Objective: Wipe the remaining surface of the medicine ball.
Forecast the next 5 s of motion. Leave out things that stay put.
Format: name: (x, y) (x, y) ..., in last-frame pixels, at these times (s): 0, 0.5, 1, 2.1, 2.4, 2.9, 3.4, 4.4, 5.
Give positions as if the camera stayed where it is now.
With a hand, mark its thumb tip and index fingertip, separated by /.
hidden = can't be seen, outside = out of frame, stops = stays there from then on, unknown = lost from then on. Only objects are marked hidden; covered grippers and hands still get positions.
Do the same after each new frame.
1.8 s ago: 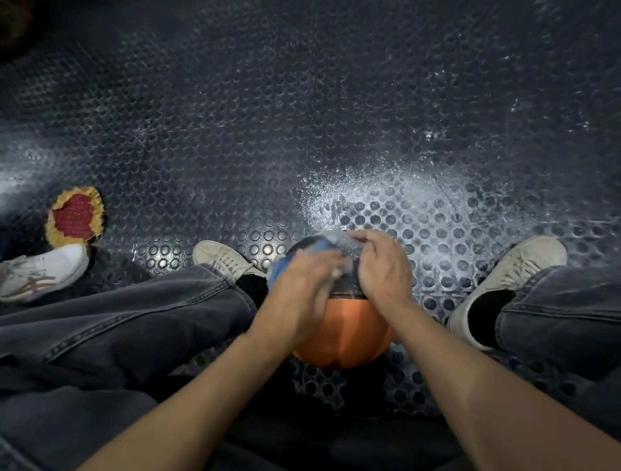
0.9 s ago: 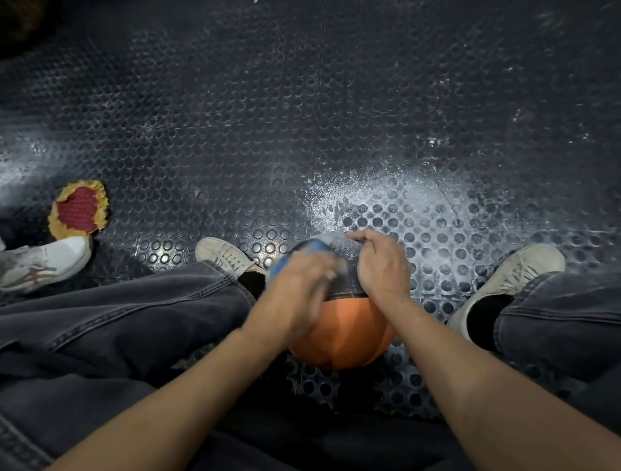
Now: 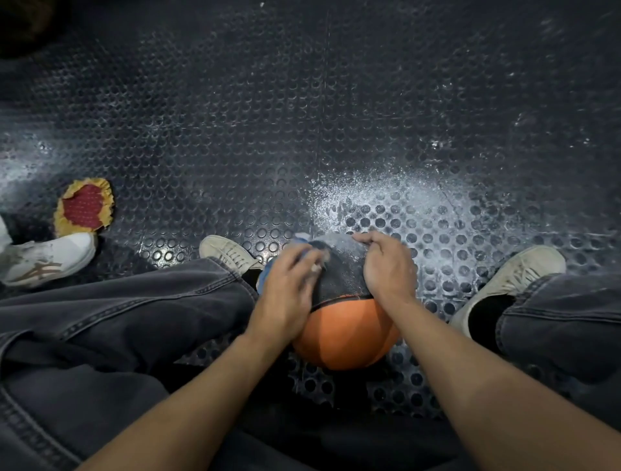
orange and black medicine ball: (343, 302) (338, 311) (365, 294) (389, 288) (394, 286) (393, 285) (404, 283) (402, 280) (396, 280)
blue and grey cloth: (289, 259) (269, 294) (293, 278) (354, 236) (358, 245) (362, 239) (382, 265) (386, 259) (379, 255)
left hand: (317, 267)/(326, 258) (278, 254)/(290, 261) (299, 247)/(315, 248) (361, 230)/(364, 231) (357, 245)/(365, 243) (362, 235)/(367, 229) (382, 265)/(392, 260) (388, 262)/(396, 258) (381, 254)/(390, 252)
right hand: (379, 240)/(356, 233) (388, 261)/(376, 264) (414, 243)/(404, 251) (406, 229)/(407, 217) (412, 226)/(411, 215) (418, 224)/(416, 218) (438, 221)/(426, 226) (441, 218)/(433, 230) (437, 224)/(431, 233)

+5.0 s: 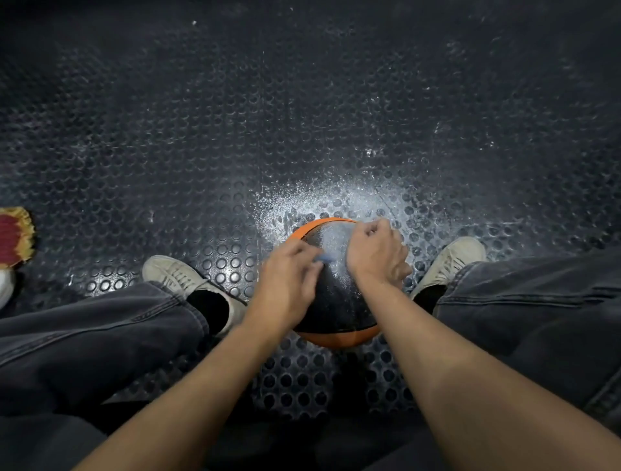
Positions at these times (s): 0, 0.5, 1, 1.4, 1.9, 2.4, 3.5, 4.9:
blue and grey cloth: (315, 260) (289, 240) (289, 245) (296, 238) (314, 260) (254, 253) (303, 268) (290, 262)
left hand: (316, 259)/(326, 256) (292, 237)/(299, 232) (294, 239)/(302, 234) (299, 230)/(308, 229) (320, 255)/(331, 247) (263, 243)/(254, 211) (302, 232)/(305, 228) (294, 231)/(297, 225)
right hand: (368, 225)/(365, 234) (345, 228)/(342, 219) (334, 227)/(330, 216) (344, 224)/(339, 216) (358, 225)/(351, 224) (344, 225)/(340, 220) (346, 221)/(341, 228) (342, 226)/(339, 226)

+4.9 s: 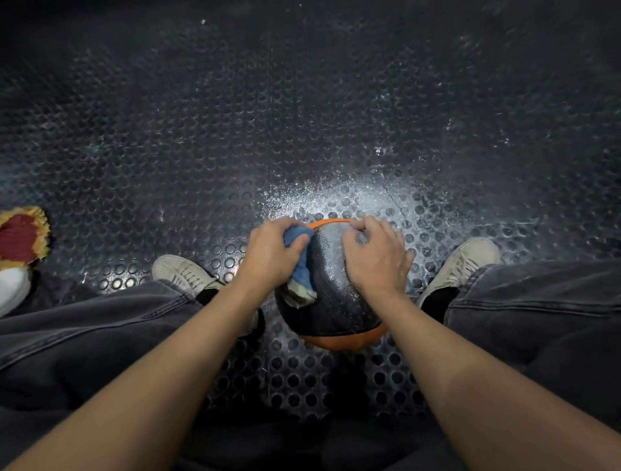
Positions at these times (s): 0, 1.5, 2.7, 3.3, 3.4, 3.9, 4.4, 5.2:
orange and black medicine ball: (338, 284) (331, 275) (333, 275) (331, 270) (331, 271) (332, 272) (337, 274) (338, 286)
blue and grey cloth: (298, 263) (305, 257) (304, 261) (317, 279) (324, 289) (305, 279) (297, 274) (295, 280)
left hand: (302, 232)/(306, 226) (309, 235)/(312, 231) (315, 240)/(320, 236) (333, 285)/(340, 279) (336, 315)/(347, 308) (321, 271)/(327, 263) (307, 256)/(309, 243) (309, 256)/(314, 248)
right hand: (351, 227)/(348, 227) (347, 218)/(334, 215) (348, 218)/(335, 219) (359, 216)/(348, 222) (358, 215)/(346, 222) (352, 214)/(343, 222) (353, 217)/(341, 219) (346, 230)/(336, 224)

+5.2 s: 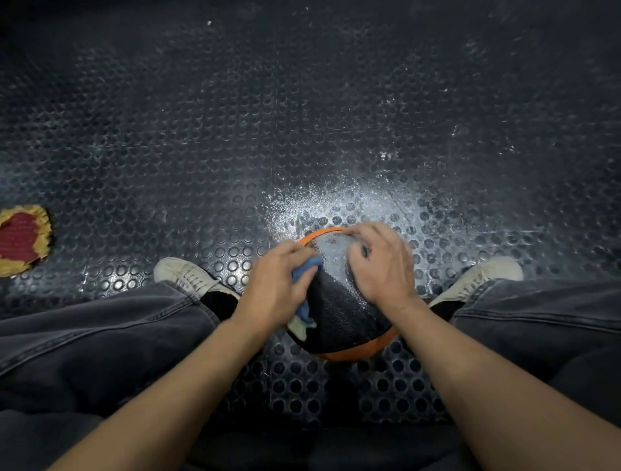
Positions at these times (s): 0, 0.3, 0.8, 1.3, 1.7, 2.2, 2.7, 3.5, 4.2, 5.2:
blue and grey cloth: (302, 286) (291, 288) (304, 279) (308, 273) (309, 273) (310, 278) (312, 304) (301, 280) (276, 278) (303, 279)
left hand: (317, 262)/(321, 255) (303, 260)/(302, 246) (314, 252)/(319, 246) (318, 243)/(324, 238) (320, 244)/(325, 241) (319, 248)/(324, 247) (324, 288)/(328, 287) (303, 247)/(311, 248) (293, 262)/(278, 247) (303, 249)/(310, 255)
right hand: (353, 237)/(343, 230) (360, 239)/(359, 230) (384, 234)/(371, 251) (377, 234)/(372, 248) (371, 235)/(368, 247) (374, 233)/(372, 248) (371, 233)/(370, 244) (367, 235)/(371, 239) (353, 236)/(345, 223) (362, 239)/(358, 240)

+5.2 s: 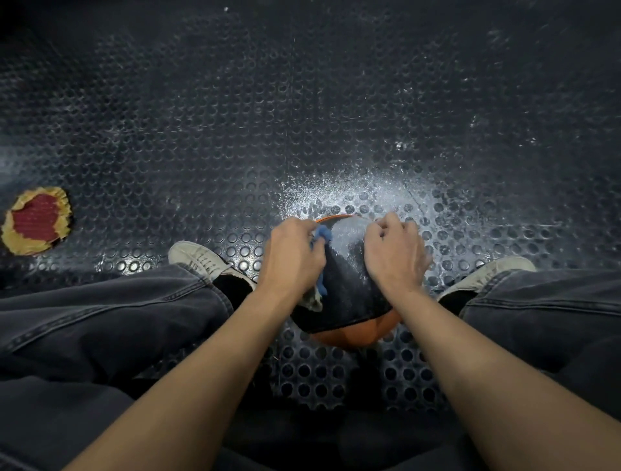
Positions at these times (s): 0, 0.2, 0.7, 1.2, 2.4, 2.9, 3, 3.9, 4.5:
blue and grey cloth: (316, 262) (316, 282) (321, 258) (331, 271) (322, 285) (303, 259) (290, 251) (322, 260) (317, 243)
left hand: (317, 232)/(324, 239) (324, 251)/(326, 247) (332, 224)/(339, 225) (337, 262)/(339, 264) (332, 272)/(342, 266) (322, 243)/(319, 212) (296, 235)/(301, 191) (332, 256)/(332, 243) (329, 225)/(330, 211)
right hand: (376, 225)/(371, 226) (361, 229)/(345, 227) (371, 224)/(360, 232) (361, 223)/(352, 236) (356, 222)/(352, 239) (358, 223)/(351, 235) (356, 223)/(349, 235) (362, 221)/(359, 239) (356, 223)/(348, 227)

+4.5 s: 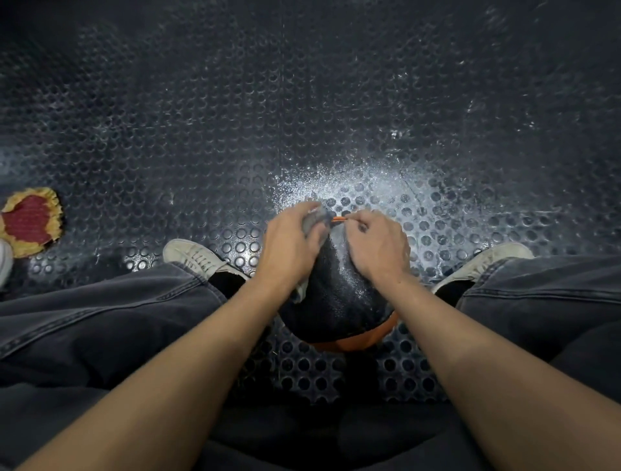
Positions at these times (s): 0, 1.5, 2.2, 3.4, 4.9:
orange and black medicine ball: (341, 284) (346, 299) (348, 303) stops
blue and grey cloth: (311, 238) (307, 272) (308, 272) (306, 276) (321, 263)
left hand: (323, 220)/(324, 205) (320, 263)/(319, 260) (321, 264)/(315, 277) (318, 270)/(319, 273) (348, 232)/(345, 234)
right hand: (350, 216)/(343, 221) (352, 227)/(342, 236) (350, 228)/(341, 235) (354, 236)/(352, 238) (369, 232)/(365, 252)

